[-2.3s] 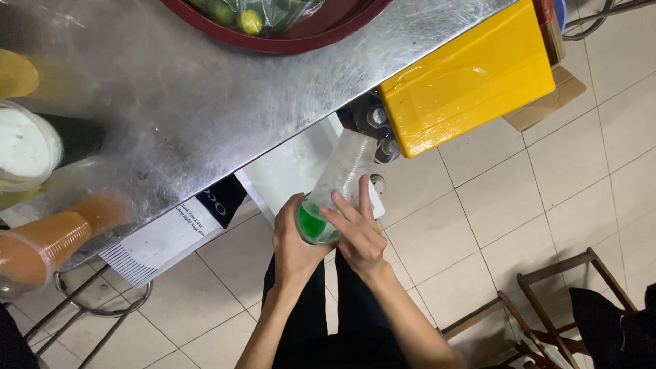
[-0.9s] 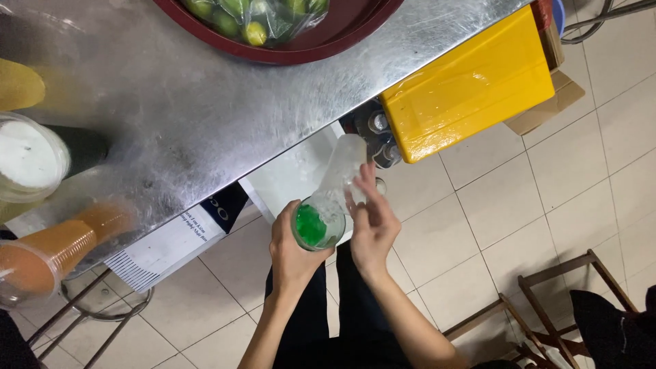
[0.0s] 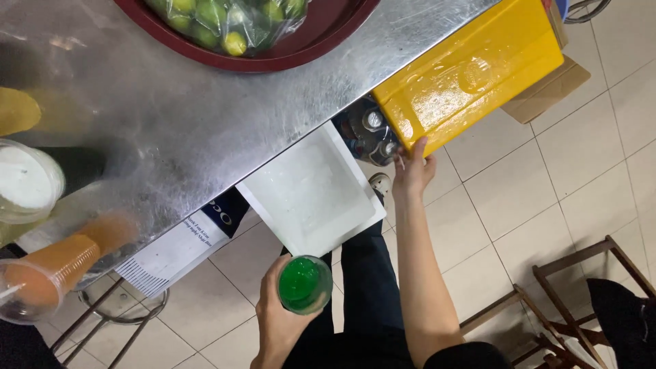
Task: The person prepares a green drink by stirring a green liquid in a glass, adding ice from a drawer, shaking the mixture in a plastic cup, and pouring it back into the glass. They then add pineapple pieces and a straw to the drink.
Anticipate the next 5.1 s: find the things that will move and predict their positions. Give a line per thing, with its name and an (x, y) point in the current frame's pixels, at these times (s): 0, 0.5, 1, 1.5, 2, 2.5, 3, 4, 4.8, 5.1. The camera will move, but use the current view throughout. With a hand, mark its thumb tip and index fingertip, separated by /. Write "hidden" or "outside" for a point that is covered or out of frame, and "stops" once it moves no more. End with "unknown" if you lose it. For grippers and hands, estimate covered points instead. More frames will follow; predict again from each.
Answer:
clear plastic shaker body: (303, 284) (317, 317) (356, 325) (552, 321) outside outside outside outside outside outside
yellow ice box lid: (469, 74) (320, 201) (309, 195) (313, 181) (313, 181) hidden hidden hidden hidden hidden
left hand: (327, 300)/(286, 258) (350, 331)/(301, 278) (386, 345)/(340, 286) (561, 336)/(555, 279) outside outside outside outside outside outside
right hand: (427, 138)/(423, 149) (392, 229)/(390, 216) (369, 218)/(372, 206) (464, 214)/(465, 187) (617, 242)/(603, 242) outside outside outside outside outside

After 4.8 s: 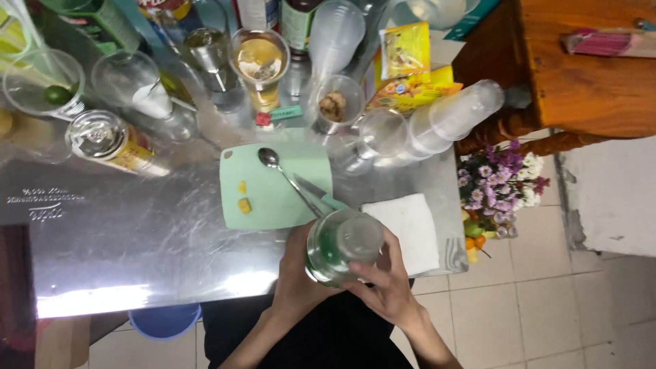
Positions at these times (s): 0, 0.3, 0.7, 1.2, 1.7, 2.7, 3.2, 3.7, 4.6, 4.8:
clear domed shaker strainer lid: (345, 245) (340, 259) (337, 253) (339, 261) (337, 255) (335, 252) (337, 250) (337, 245) (340, 240) (341, 242)
small clear shaker cap: (360, 237) (351, 259) (347, 248) (360, 266) (368, 248) (372, 248) (376, 218) (371, 225) (381, 240) (361, 247)
left hand: (358, 280)/(326, 221) (353, 291)/(315, 221) (360, 295)/(316, 213) (358, 276)/(333, 223) (361, 275)/(331, 223) (354, 276)/(318, 222) (363, 271)/(325, 225) (359, 268)/(323, 221) (349, 275)/(329, 212) (350, 281)/(328, 212)
right hand: (347, 281)/(350, 263) (344, 293)/(345, 286) (349, 272)/(375, 220) (353, 283)/(360, 235) (377, 286)/(372, 214) (392, 268)/(358, 214) (407, 241)/(318, 207) (395, 259)/(370, 201) (389, 261)/(397, 218) (357, 266)/(378, 222)

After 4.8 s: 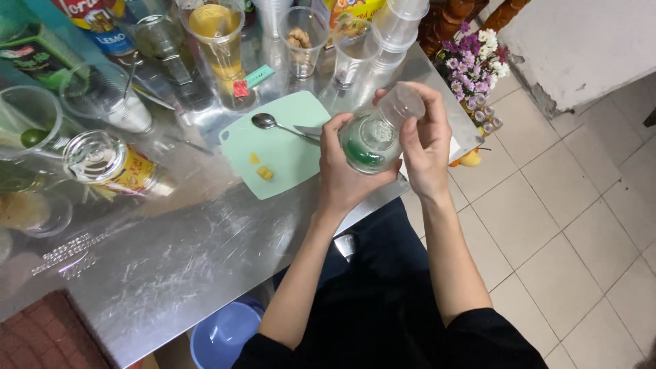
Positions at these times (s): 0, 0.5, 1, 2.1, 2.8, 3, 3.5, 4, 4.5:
clear plastic shaker body: (367, 146) (368, 149) (354, 157) (344, 153) (282, 128) (266, 20) outside hidden outside
clear domed shaker strainer lid: (375, 136) (375, 139) (372, 145) (378, 187) (292, 137) (322, 103) (330, 168) hidden (265, 79)
small clear shaker cap: (402, 105) (389, 125) (386, 134) (402, 211) (299, 142) (358, 158) (376, 255) hidden (296, 192)
left hand: (400, 169)/(350, 115) (405, 168)/(352, 116) (318, 176)/(342, 177) (317, 147)/(320, 142) (257, 113)/(277, 118) (279, 41)/(237, 31) outside unknown
right hand: (409, 115)/(404, 79) (393, 135)/(385, 109) (392, 137)/(370, 114) (426, 214)/(373, 144) (295, 112)/(287, 96) (346, 54)/(319, 9) (385, 155)/outside unknown

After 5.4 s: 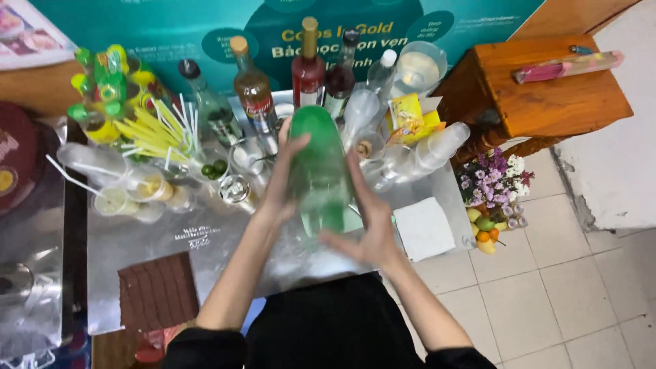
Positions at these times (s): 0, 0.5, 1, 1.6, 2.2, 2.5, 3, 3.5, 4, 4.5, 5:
clear plastic shaker body: (316, 149) (325, 174) (320, 183) (354, 195) (396, 132) (360, 172) (397, 157) (353, 167) (353, 156) (358, 160) (356, 155)
clear domed shaker strainer lid: (325, 201) (329, 242) (325, 199) (416, 164) (443, 133) (409, 127) (435, 128) (402, 120) (409, 125) (385, 130) (403, 149)
small clear shaker cap: (328, 221) (331, 274) (381, 222) (448, 152) (464, 135) (430, 107) (425, 105) (420, 103) (430, 117) (398, 116) (422, 147)
left hand: (308, 137)/(293, 110) (303, 142)/(299, 118) (295, 154)/(319, 156) (270, 213)/(288, 215) (184, 243)/(157, 201) (210, 221)/(195, 185) (232, 209)/(222, 181) (241, 205)/(233, 180) (241, 211)/(230, 186) (243, 214)/(231, 188) (225, 224)/(217, 197)
right hand: (317, 245)/(352, 156) (329, 283)/(350, 189) (320, 234)/(353, 163) (378, 178)/(450, 143) (434, 124)/(428, 117) (426, 131)/(447, 115) (447, 127)/(425, 113) (389, 136)/(406, 118) (368, 133)/(419, 106) (355, 151)/(422, 111) (390, 143)/(419, 156)

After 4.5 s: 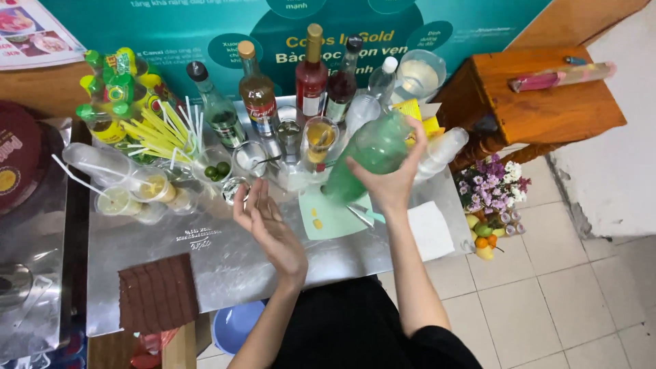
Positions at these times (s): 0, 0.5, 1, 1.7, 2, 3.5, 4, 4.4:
clear plastic shaker body: (361, 166) (358, 162) (373, 196) (365, 204) (365, 182) (359, 183) (354, 190) (358, 220)
clear domed shaker strainer lid: (387, 137) (404, 157) (401, 157) (367, 156) (366, 139) (400, 154) (398, 167) (392, 186)
small clear shaker cap: (400, 124) (422, 156) (413, 141) (367, 136) (367, 119) (420, 142) (418, 160) (405, 172)
left hand: (250, 215)/(238, 190) (231, 224)/(224, 198) (232, 223)/(224, 197) (292, 211)/(299, 207) (289, 214)/(299, 211) (272, 204)/(282, 206) (263, 208)/(276, 204) (273, 211)/(286, 210)
right hand: (359, 157)/(423, 120) (391, 151)/(419, 165) (407, 153)/(424, 148) (343, 182)/(373, 116) (341, 169)/(380, 109) (393, 151)/(431, 146) (388, 168)/(423, 160) (397, 183)/(427, 172)

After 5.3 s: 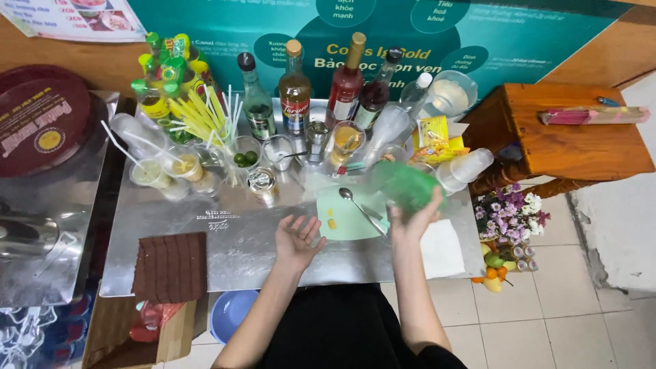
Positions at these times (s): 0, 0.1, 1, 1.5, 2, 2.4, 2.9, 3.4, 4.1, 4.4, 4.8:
clear plastic shaker body: (392, 180) (365, 222) (374, 206) (349, 217) (339, 212) (341, 210) (358, 230) (373, 268) (375, 269) (375, 261) (376, 256)
clear domed shaker strainer lid: (420, 191) (404, 201) (408, 199) (353, 208) (348, 205) (346, 207) (366, 227) (379, 263) (381, 262) (380, 256) (381, 252)
small clear shaker cap: (436, 199) (420, 194) (425, 200) (357, 200) (355, 197) (354, 195) (376, 220) (389, 260) (391, 266) (390, 258) (391, 253)
left hand: (294, 216)/(302, 219) (294, 214)/(302, 217) (297, 221)/(302, 225) (355, 252)/(329, 204) (357, 226)/(326, 190) (364, 225)/(333, 187) (375, 251)/(357, 204) (385, 288)/(376, 243) (393, 281)/(369, 247) (391, 273)/(371, 241) (393, 270)/(381, 235)
right hand: (435, 188)/(441, 205) (412, 191)/(436, 193) (405, 195)/(430, 202) (330, 235)/(382, 179) (335, 215)/(359, 181) (336, 201)/(356, 189) (372, 239)/(370, 210) (425, 254)/(383, 263) (390, 282)/(384, 254) (381, 274)/(385, 247) (400, 261)/(382, 253)

